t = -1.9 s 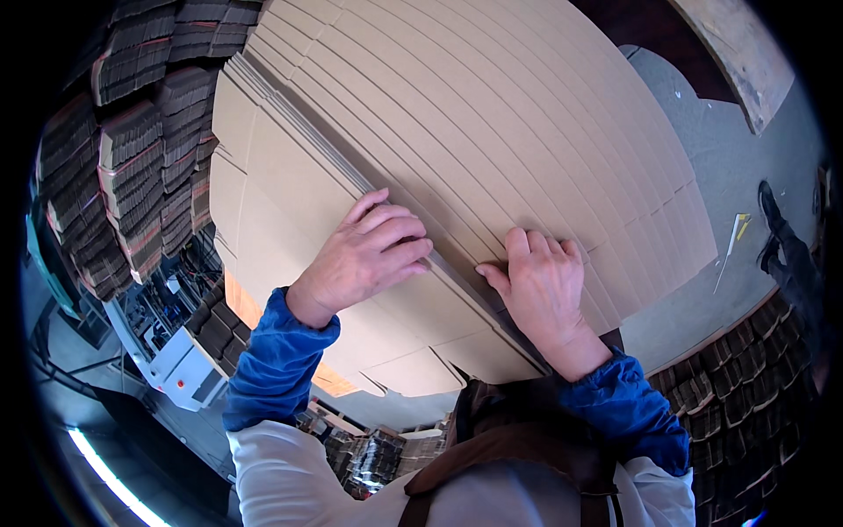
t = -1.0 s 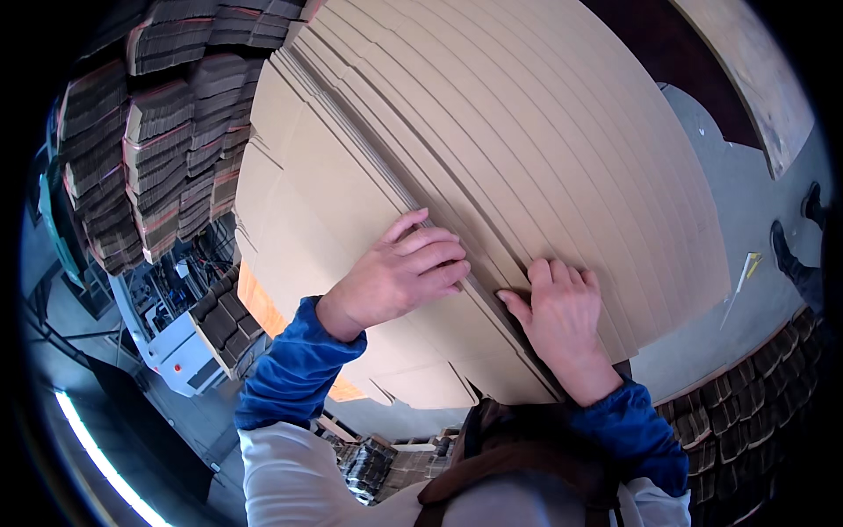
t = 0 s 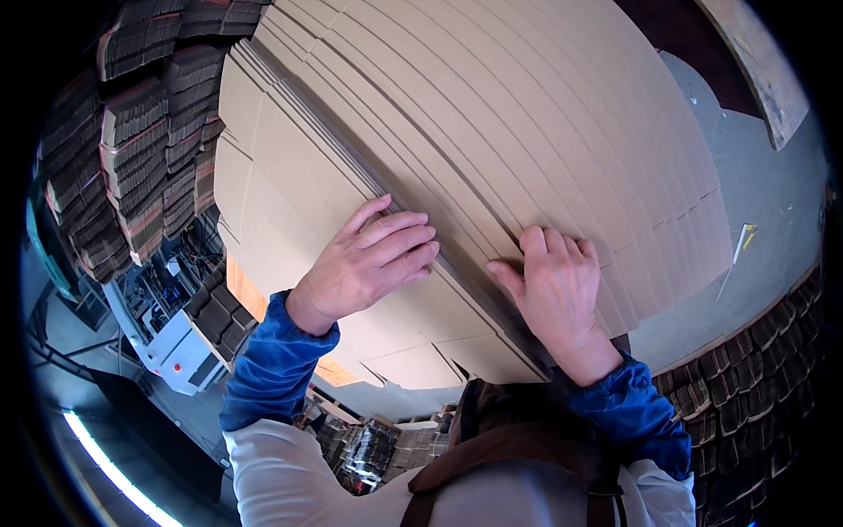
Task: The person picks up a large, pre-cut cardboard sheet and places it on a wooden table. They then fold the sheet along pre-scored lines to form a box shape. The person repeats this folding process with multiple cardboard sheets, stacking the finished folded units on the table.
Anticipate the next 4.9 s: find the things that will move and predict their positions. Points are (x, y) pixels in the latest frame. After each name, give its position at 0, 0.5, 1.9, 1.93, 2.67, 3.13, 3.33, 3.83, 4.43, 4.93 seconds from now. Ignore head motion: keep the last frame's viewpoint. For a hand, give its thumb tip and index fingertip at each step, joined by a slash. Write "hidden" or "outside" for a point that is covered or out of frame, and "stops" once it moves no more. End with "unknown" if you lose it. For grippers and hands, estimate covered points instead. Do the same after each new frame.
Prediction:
stack of flat brown cardboard sheets: (448, 184) (437, 176) (445, 188) (445, 189) (433, 180) (435, 185) (436, 190) (434, 193) (425, 190) (421, 194)
left hand: (417, 274)/(432, 250) (422, 275)/(432, 256) (408, 280)/(421, 256) (408, 280)/(421, 257) (408, 279)/(420, 263) (404, 277)/(414, 260) (399, 280)/(411, 262) (392, 285)/(408, 265) (392, 284)/(404, 272) (382, 286)/(402, 269)
right hand: (500, 267)/(529, 250) (488, 274)/(511, 253) (465, 281)/(494, 271) (465, 282)/(493, 272) (469, 275)/(492, 267) (469, 277)/(491, 267) (455, 288)/(478, 277) stops

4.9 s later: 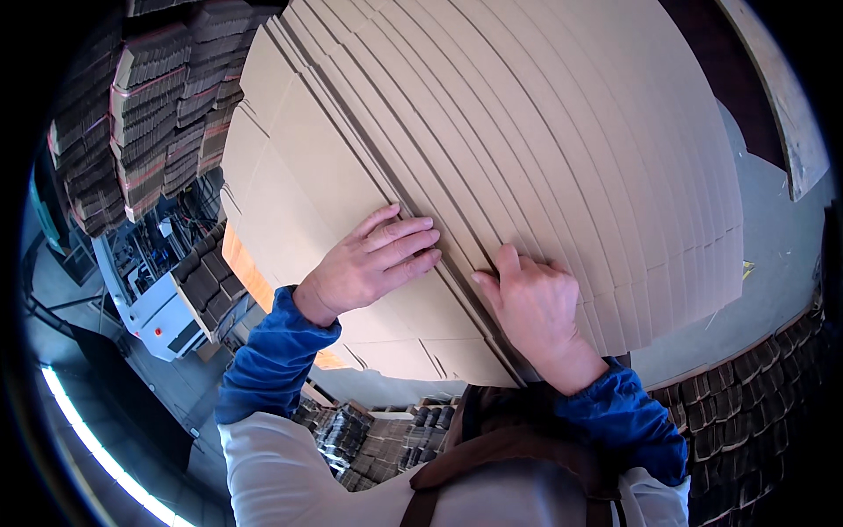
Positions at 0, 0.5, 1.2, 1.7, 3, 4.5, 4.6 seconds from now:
stack of flat brown cardboard sheets: (464, 182) (463, 185) (461, 182) (448, 172) (408, 160) (353, 196) (352, 192)
left hand: (408, 271)/(432, 256) (411, 271)/(427, 258) (410, 276)/(425, 266) (426, 272)/(432, 260) (443, 273)/(445, 237) (453, 276)/(450, 232) (453, 276)/(450, 233)
right hand: (480, 279)/(506, 272) (467, 283)/(492, 275) (470, 284)/(495, 275) (476, 282)/(499, 275) (420, 157)/(408, 91) (268, 63)/(303, 39) (268, 63)/(304, 40)

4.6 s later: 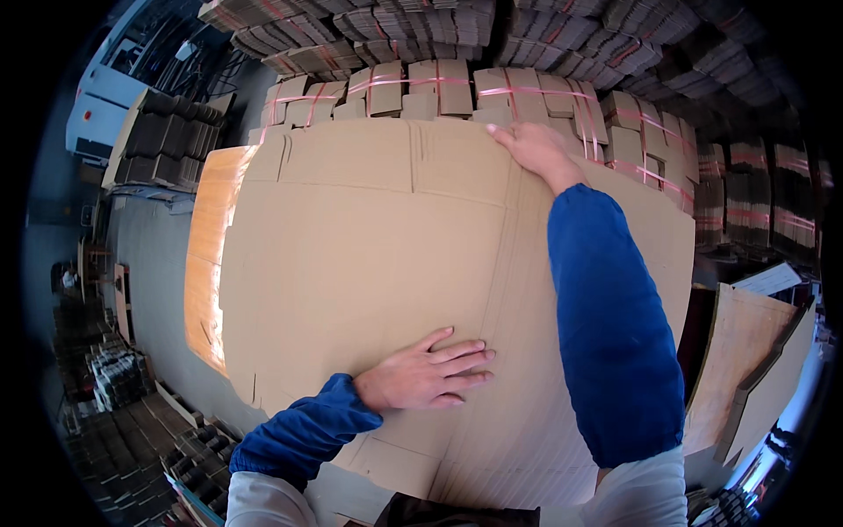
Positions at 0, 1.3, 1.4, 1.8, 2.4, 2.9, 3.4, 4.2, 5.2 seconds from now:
stack of flat brown cardboard sheets: (441, 287) (600, 364) (599, 364) (595, 362) (600, 362) (606, 364) (599, 362) (572, 347) (598, 359)
left hand: (461, 403)/(487, 377) (646, 395)/(651, 384) (644, 394)/(650, 383) (644, 395)/(649, 386) (643, 396)/(647, 386) (640, 394)/(646, 384) (632, 404)/(639, 397) unknown
right hand: (490, 128)/(510, 142) (618, 450)/(611, 453) (619, 450)/(611, 454) (616, 450)/(608, 456) (617, 450)/(608, 460) (615, 451)/(609, 456) (611, 450)/(611, 454) stops

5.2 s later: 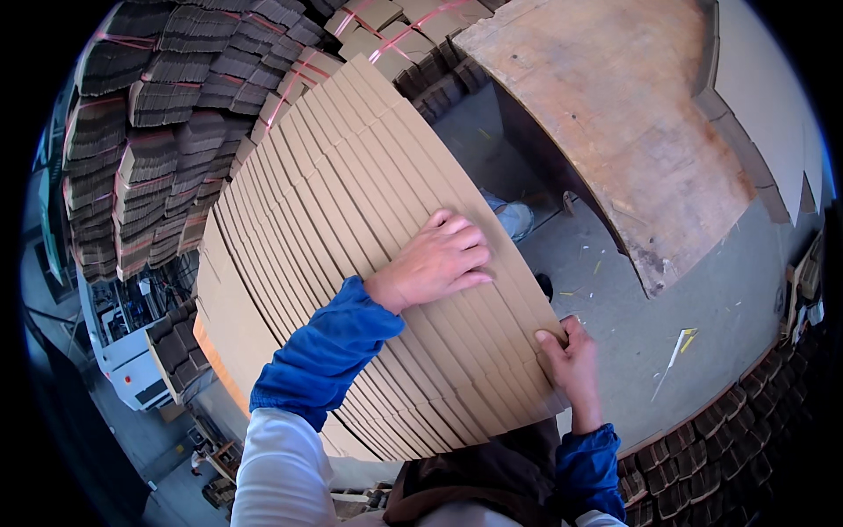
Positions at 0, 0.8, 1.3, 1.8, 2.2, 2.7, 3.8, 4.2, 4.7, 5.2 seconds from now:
left hand: (488, 279)/(478, 266) (485, 276)/(475, 263) (468, 289)/(468, 269) (483, 301)/(473, 275) (481, 303)/(469, 279) (480, 303)/(468, 279) (478, 297)/(468, 275) (478, 306)/(468, 287) (474, 315)/(463, 297) (474, 314)/(465, 296)
right hand: (543, 335)/(553, 333) (541, 334)/(554, 329) (529, 339)/(561, 304) (528, 337)/(564, 299) (527, 339)/(562, 301) (525, 341)/(561, 302) (531, 334)/(558, 297) (516, 340)/(560, 298) stops

